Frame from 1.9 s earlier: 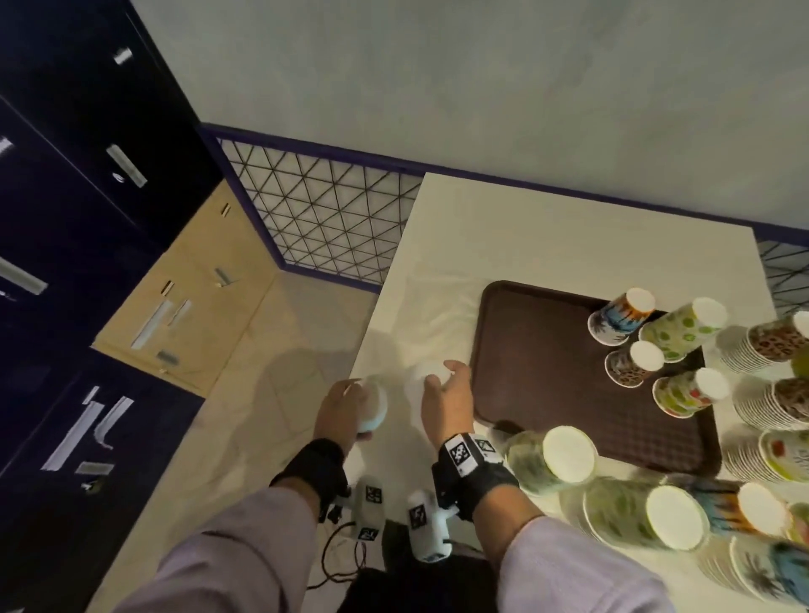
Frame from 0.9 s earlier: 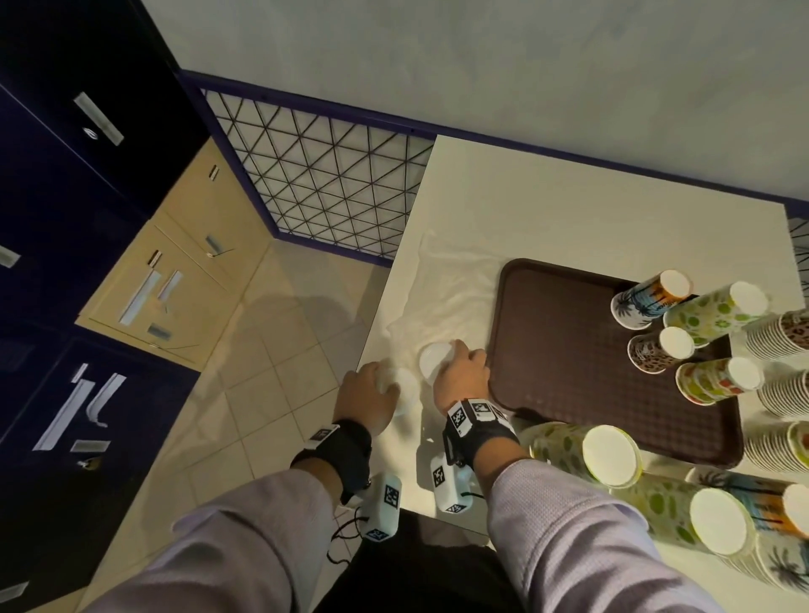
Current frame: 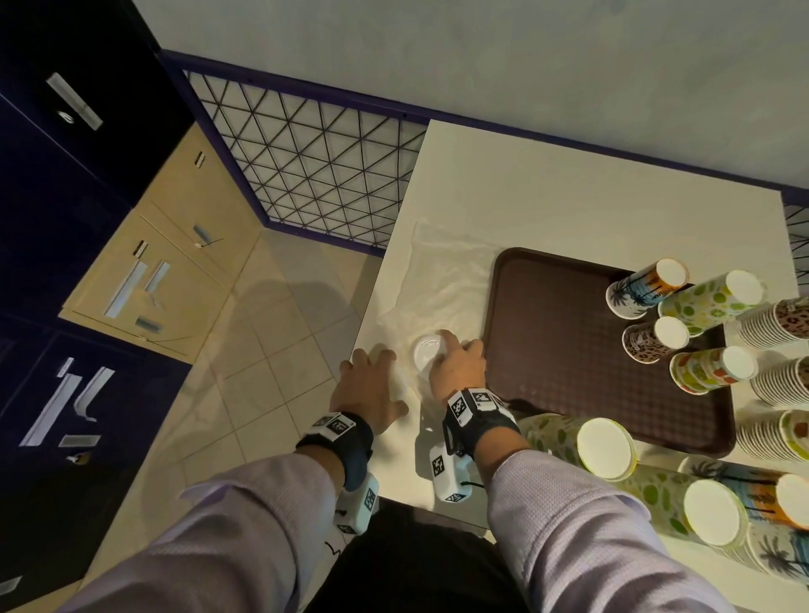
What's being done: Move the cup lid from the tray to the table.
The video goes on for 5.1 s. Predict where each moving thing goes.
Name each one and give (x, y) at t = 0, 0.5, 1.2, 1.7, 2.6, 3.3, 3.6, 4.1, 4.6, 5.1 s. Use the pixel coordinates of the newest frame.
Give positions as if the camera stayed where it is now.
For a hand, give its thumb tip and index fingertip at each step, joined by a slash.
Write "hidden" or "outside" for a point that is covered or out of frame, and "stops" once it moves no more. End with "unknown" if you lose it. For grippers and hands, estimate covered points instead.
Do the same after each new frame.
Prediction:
stack of white cup lids: (427, 353) (423, 352) (432, 359) (439, 364) stops
left hand: (405, 407)/(389, 360) (406, 406)/(386, 352) (408, 439)/(401, 422) outside outside outside outside outside outside outside
right hand: (445, 356)/(442, 331) (434, 346)/(436, 336) (454, 373)/(435, 361) outside outside outside outside outside outside outside

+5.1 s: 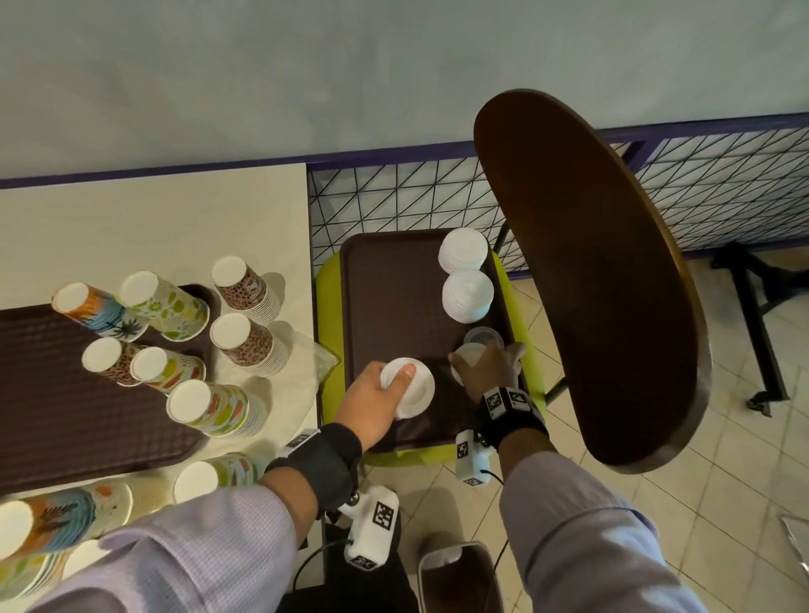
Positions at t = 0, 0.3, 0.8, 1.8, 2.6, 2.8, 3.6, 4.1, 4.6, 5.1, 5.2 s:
stack of translucent cup lids: (407, 387) (406, 388) (403, 387) (393, 385) hidden hidden outside outside outside outside outside
stack of small white cup lids: (470, 360) (478, 351) (473, 357) (463, 369) outside outside outside outside outside outside outside
left hand: (407, 366)/(400, 374) (405, 368)/(399, 374) (402, 365)/(393, 374) (394, 356)/(400, 345) unknown
right hand: (448, 358)/(483, 350) (462, 343)/(497, 326) (454, 352)/(499, 334) (453, 354)/(459, 339) outside outside outside outside outside outside outside

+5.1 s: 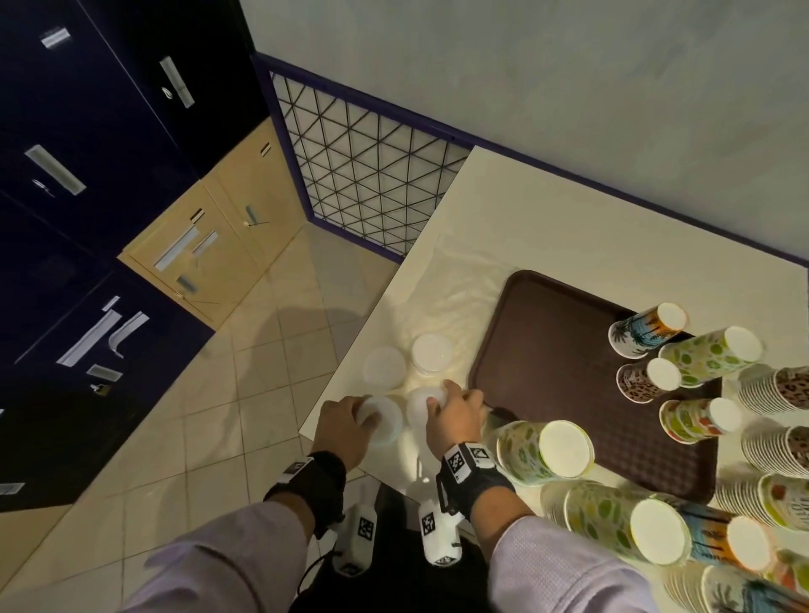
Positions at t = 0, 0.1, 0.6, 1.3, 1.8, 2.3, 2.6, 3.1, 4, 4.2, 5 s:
left hand: (374, 414)/(365, 397) (373, 413)/(365, 396) (371, 415)/(366, 396) (364, 375)/(353, 387) outside outside outside outside outside outside outside
right hand: (434, 399)/(447, 384) (434, 400)/(445, 385) (435, 396)/(442, 387) (429, 425)/(427, 403) outside outside outside outside outside outside outside

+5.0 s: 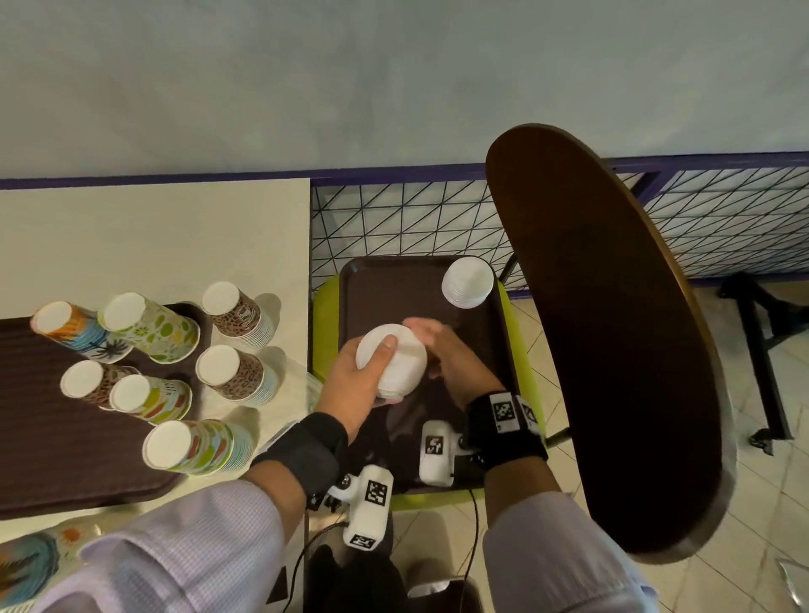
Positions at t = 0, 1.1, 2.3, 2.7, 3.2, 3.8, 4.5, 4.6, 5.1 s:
stack of large white cup lids: (392, 360) (369, 380) outside outside hidden outside outside outside outside
stack of ribbed white cup lids: (468, 282) (453, 298) outside outside outside hidden outside outside outside
left hand: (388, 339)/(383, 338) (367, 360)/(355, 358) outside outside unknown
right hand: (415, 325)/(404, 320) (446, 300)/(476, 276) outside/(328, 592) outside outside unknown

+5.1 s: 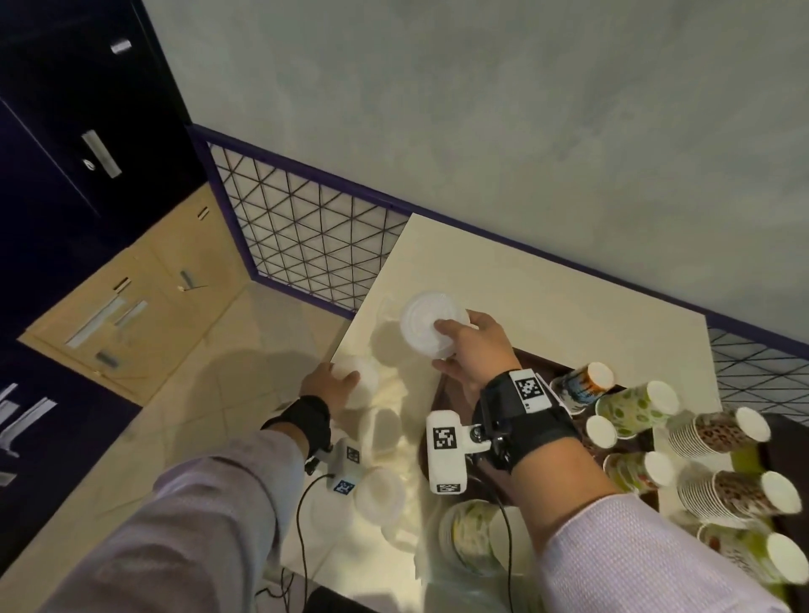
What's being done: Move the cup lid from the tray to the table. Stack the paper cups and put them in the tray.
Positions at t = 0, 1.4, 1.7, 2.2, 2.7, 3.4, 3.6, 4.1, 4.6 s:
stack of ribbed white cup lids: (434, 325) (423, 343) (415, 348) (408, 367) (417, 370) (425, 381) (422, 382) (420, 384) (430, 399)
left hand: (358, 372)/(336, 374) (428, 393)/(434, 306) (427, 396)/(422, 314) (417, 410)/(415, 335) (422, 407)/(417, 342) (434, 411)/(429, 353) (430, 413)/(424, 353) (427, 411)/(431, 338) (453, 567)/(465, 493)
right hand: (436, 322)/(454, 314) (406, 347)/(431, 324) (410, 347)/(422, 328) (425, 450)/(423, 462) outside (507, 576)/(503, 533) (506, 575)/(506, 543) (502, 569)/(503, 549) (501, 566)/(491, 517)

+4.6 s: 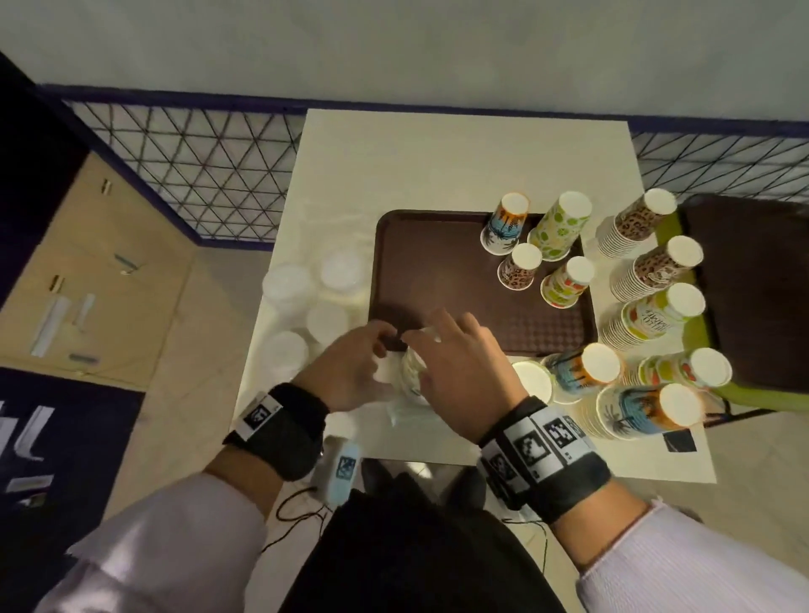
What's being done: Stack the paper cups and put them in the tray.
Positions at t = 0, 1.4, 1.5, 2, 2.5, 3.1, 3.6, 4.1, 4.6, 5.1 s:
stack of lime-print paper cups: (415, 369) (401, 357) (394, 353) (385, 345) (386, 339) (377, 329) (366, 274) (440, 220) (459, 203) (456, 215)
stack of lime-print paper cups: (532, 382) (532, 382) (532, 382) (532, 382) (513, 395) (480, 385) (609, 267) outside (648, 124) (607, 157)
left hand: (398, 394)/(398, 337) (433, 406)/(416, 364) (429, 403)/(417, 360) (433, 395)/(412, 347) (426, 383)/(412, 345) (414, 373)/(406, 339) (405, 318)/(397, 288) (506, 261)/(493, 236) (560, 226)/(509, 192) (529, 236)/(509, 196)
right hand: (423, 373)/(408, 340) (486, 339)/(471, 303) (548, 337)/(543, 302) (500, 412)/(541, 344) (476, 413)/(504, 386) (463, 421)/(484, 378) (544, 297)/(585, 259) (763, 73)/(801, 78) (603, 152)/(651, 138) (577, 183)/(624, 161)

